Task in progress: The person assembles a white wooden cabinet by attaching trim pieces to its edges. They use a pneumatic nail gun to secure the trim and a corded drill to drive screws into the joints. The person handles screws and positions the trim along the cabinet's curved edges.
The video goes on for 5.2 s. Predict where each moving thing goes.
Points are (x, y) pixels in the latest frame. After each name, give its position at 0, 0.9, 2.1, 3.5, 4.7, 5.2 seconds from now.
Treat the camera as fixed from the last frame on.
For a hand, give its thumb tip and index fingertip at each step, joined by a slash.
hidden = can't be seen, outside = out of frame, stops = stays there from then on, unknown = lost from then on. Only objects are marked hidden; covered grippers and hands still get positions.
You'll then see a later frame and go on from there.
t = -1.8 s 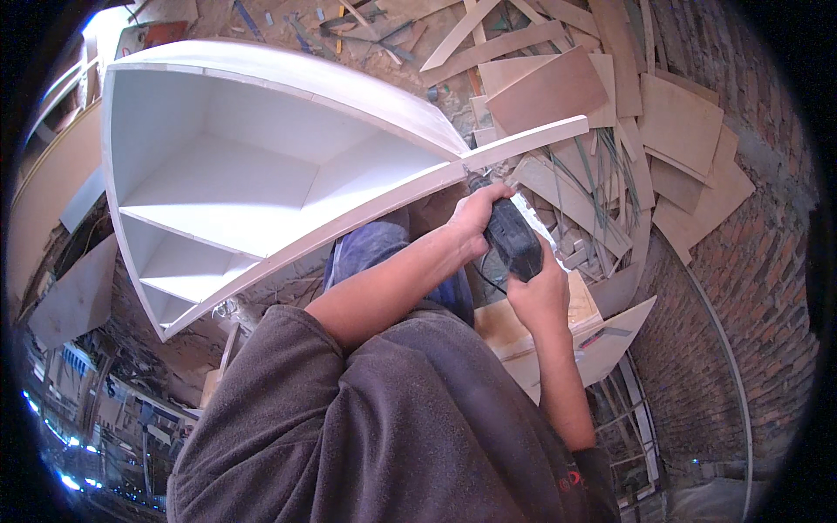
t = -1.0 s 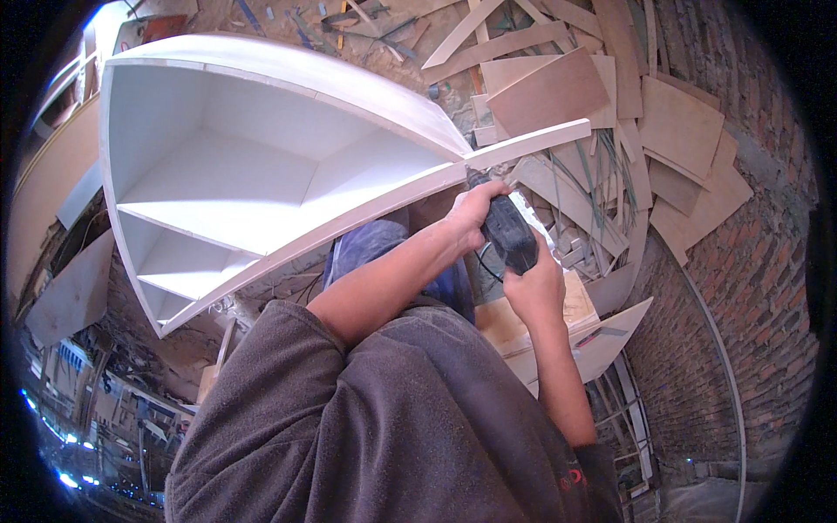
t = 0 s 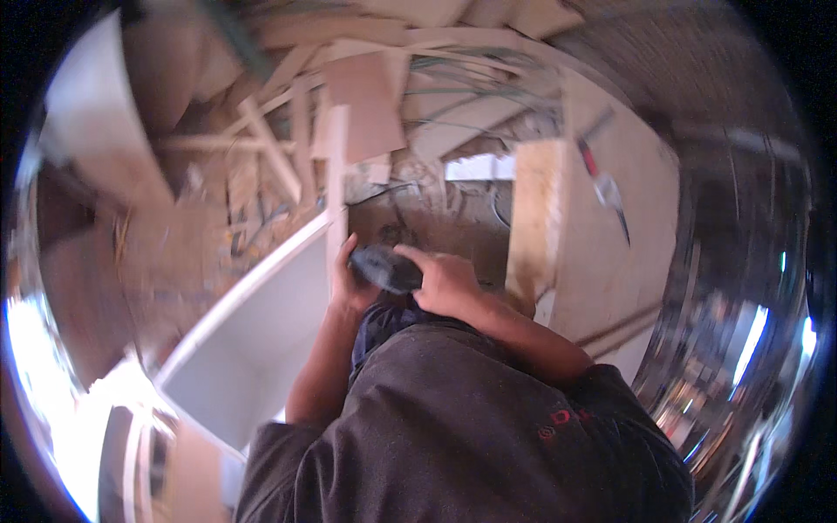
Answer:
black corded drill: (385, 268) (455, 297) (489, 358) (468, 320) (439, 288) (389, 332)
small dark screw: hidden hidden hidden hidden (370, 324) (332, 378)
left hand: (349, 236)/(378, 243) (474, 253)/(472, 265) (508, 335)/(504, 325) (448, 257)/(462, 269) (355, 321)/(353, 311) (320, 374)/(320, 366)
right hand: (416, 290)/(400, 247) (551, 405)/(550, 404) (564, 405)/(567, 402) (477, 361)/(500, 320) (481, 292)/(446, 267) (437, 335)/(407, 320)

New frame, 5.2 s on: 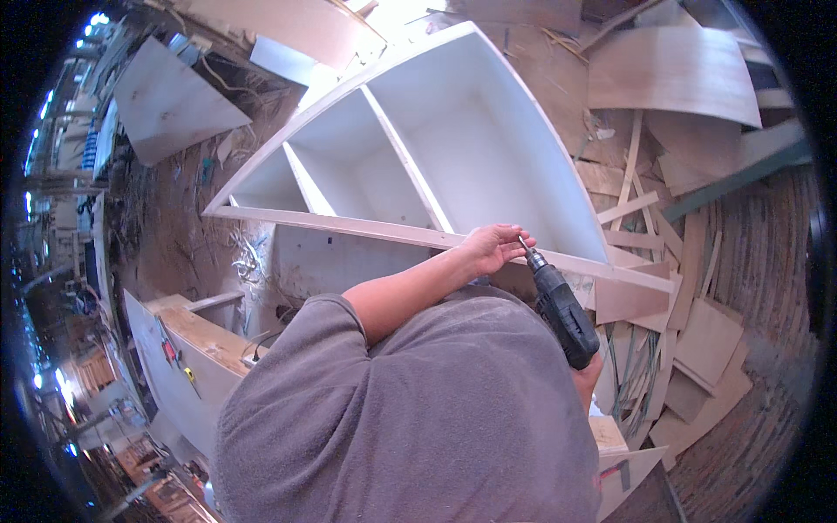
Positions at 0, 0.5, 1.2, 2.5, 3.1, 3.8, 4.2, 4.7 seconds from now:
black corded drill: (564, 311) (534, 268) (450, 247) (312, 245) (323, 251) (326, 252) (324, 246) (323, 244)
small dark screw: (521, 241) (464, 218) (400, 216) (339, 230) (315, 221) stops
left hand: (516, 226)/(517, 228) (457, 209)/(462, 209) (393, 212)/(399, 214) (344, 231)/(350, 232) (331, 221)/(340, 230) stops
right hand: (558, 355)/(575, 329) (548, 310)/(554, 281) (477, 277)/(470, 235) (317, 273)/(318, 231) (314, 271)/(323, 235) (318, 273)/(325, 238) (317, 265)/(324, 232) (316, 259)/(326, 230)

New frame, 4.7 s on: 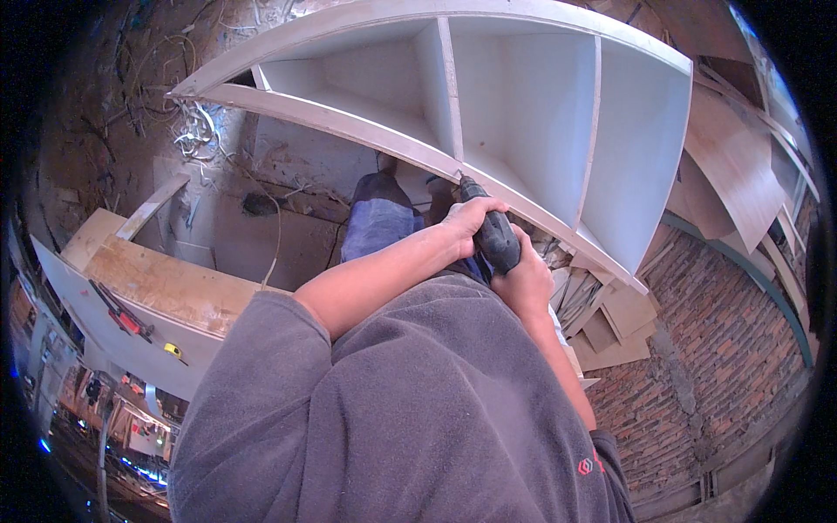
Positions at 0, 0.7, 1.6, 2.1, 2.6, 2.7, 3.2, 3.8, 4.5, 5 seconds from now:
black corded drill: (494, 235) (491, 220) (544, 270) (502, 231) (513, 248) (505, 255) (468, 259) (472, 267) (452, 254) (428, 221)
small dark screw: hidden hidden hidden hidden hidden hidden hidden hidden (513, 257) (396, 181)
left hand: (503, 203)/(500, 208) (498, 188)/(502, 196) (558, 214)/(551, 226) (568, 205)/(535, 228) (567, 232)/(542, 239) (555, 236)/(535, 243) (512, 234)/(501, 233) (521, 248)/(509, 240) (505, 259)/(510, 235) (465, 181)/(470, 179)
right hand: (497, 264)/(513, 227) (512, 248)/(515, 209) (547, 312)/(575, 275) (490, 381)/(495, 379) (416, 392)/(412, 395) (421, 390)/(418, 394) (440, 389)/(436, 392) (452, 399)/(450, 401) (510, 245)/(522, 241) (490, 225)/(500, 194)

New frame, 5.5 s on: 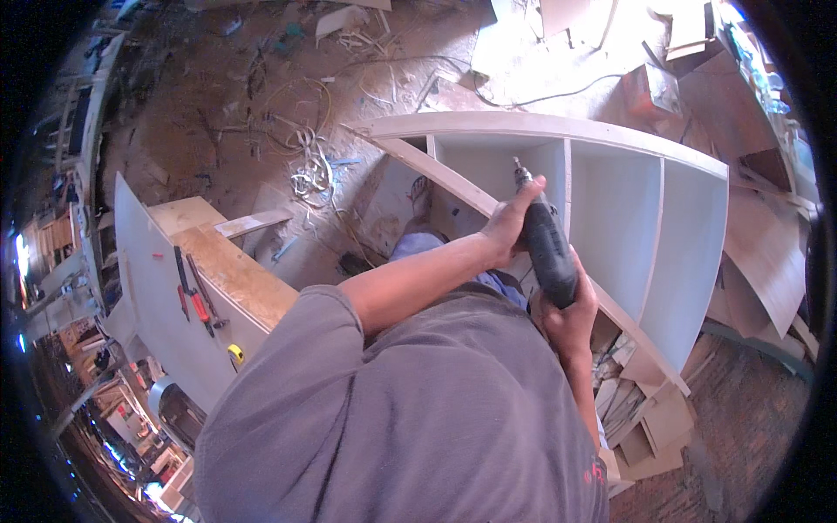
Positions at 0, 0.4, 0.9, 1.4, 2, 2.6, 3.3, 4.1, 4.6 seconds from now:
black corded drill: (548, 246) (475, 234) (455, 219) (450, 217) (441, 210) (443, 213) stops
small dark screw: (477, 209) (431, 180) (440, 188) (445, 192) (446, 192) (446, 193) (435, 174) stops
left hand: (537, 180)/(546, 210) (430, 179)/(430, 180) (437, 183)/(441, 186) (441, 187)/(447, 191) (443, 188)/(450, 191) (444, 190)/(451, 193) (456, 180)/(458, 185) (458, 186)/(457, 188) (456, 187)/(456, 189)
right hand: (547, 287)/(571, 248) (479, 285)/(497, 243) (455, 257)/(478, 223) (455, 259)/(475, 215) (447, 247)/(465, 204) (449, 250)/(467, 207) (443, 261)/(465, 204) (447, 255)/(465, 203) (450, 249)/(464, 199)

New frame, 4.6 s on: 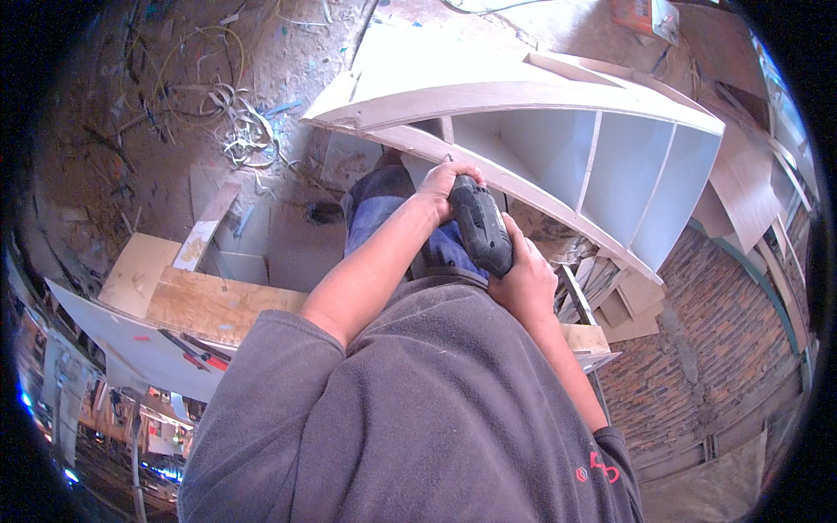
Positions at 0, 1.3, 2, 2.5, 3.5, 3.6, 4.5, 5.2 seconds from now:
black corded drill: (480, 224) (546, 296) (537, 346) (533, 372) (423, 399) (417, 399) (397, 389) (467, 423)
left hand: (476, 170)/(475, 171) (422, 154)/(412, 152) (522, 188)/(517, 164) (517, 168)/(513, 150) (502, 140)/(502, 119) (498, 129)/(497, 108) (536, 157)/(534, 145) (572, 171)/(568, 165)
right hand: (499, 272)/(507, 214) (518, 310)/(543, 275) (493, 340)/(515, 328) (495, 366)/(496, 361) (396, 389)/(397, 383) (392, 388)/(394, 381) (379, 367)/(367, 372) (505, 407)/(508, 410)

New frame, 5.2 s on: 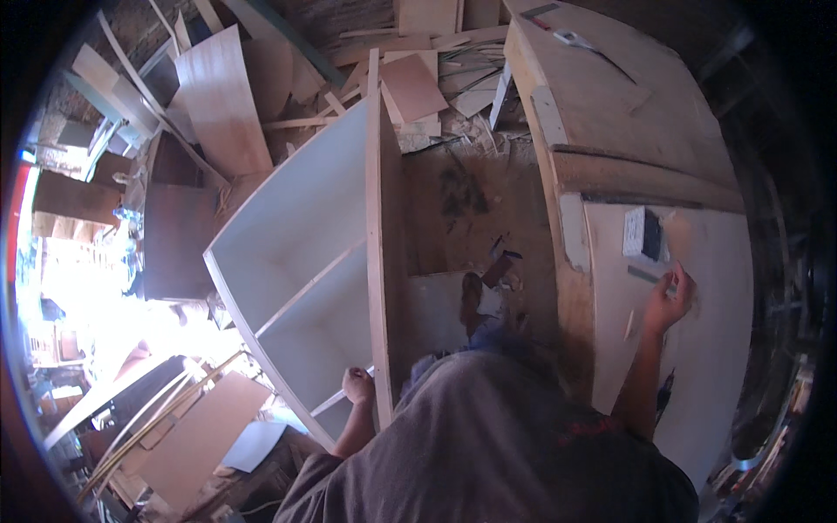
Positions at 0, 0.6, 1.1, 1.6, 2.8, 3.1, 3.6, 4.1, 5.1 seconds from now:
white-handled hand saw: (579, 42) (579, 42) (579, 42) hidden outside (354, 62) (350, 69) (351, 80) (356, 80)
left hand: (359, 369)/(359, 371) (363, 265)/(361, 269) (346, 167)/(338, 173) (413, 194)/(412, 205) (306, 181)/(320, 189) (297, 173)/(312, 186) (297, 174)/(311, 178) (302, 177)/(314, 181) (302, 174)/(306, 183)
right hand: (672, 274)/(677, 264) (556, 109)/(557, 104) (598, 71)/(602, 74) (522, 35)/(532, 31) outside (388, 65)/(380, 69) (387, 63)/(384, 69) (386, 78)/(381, 84) (390, 76)/(387, 81)

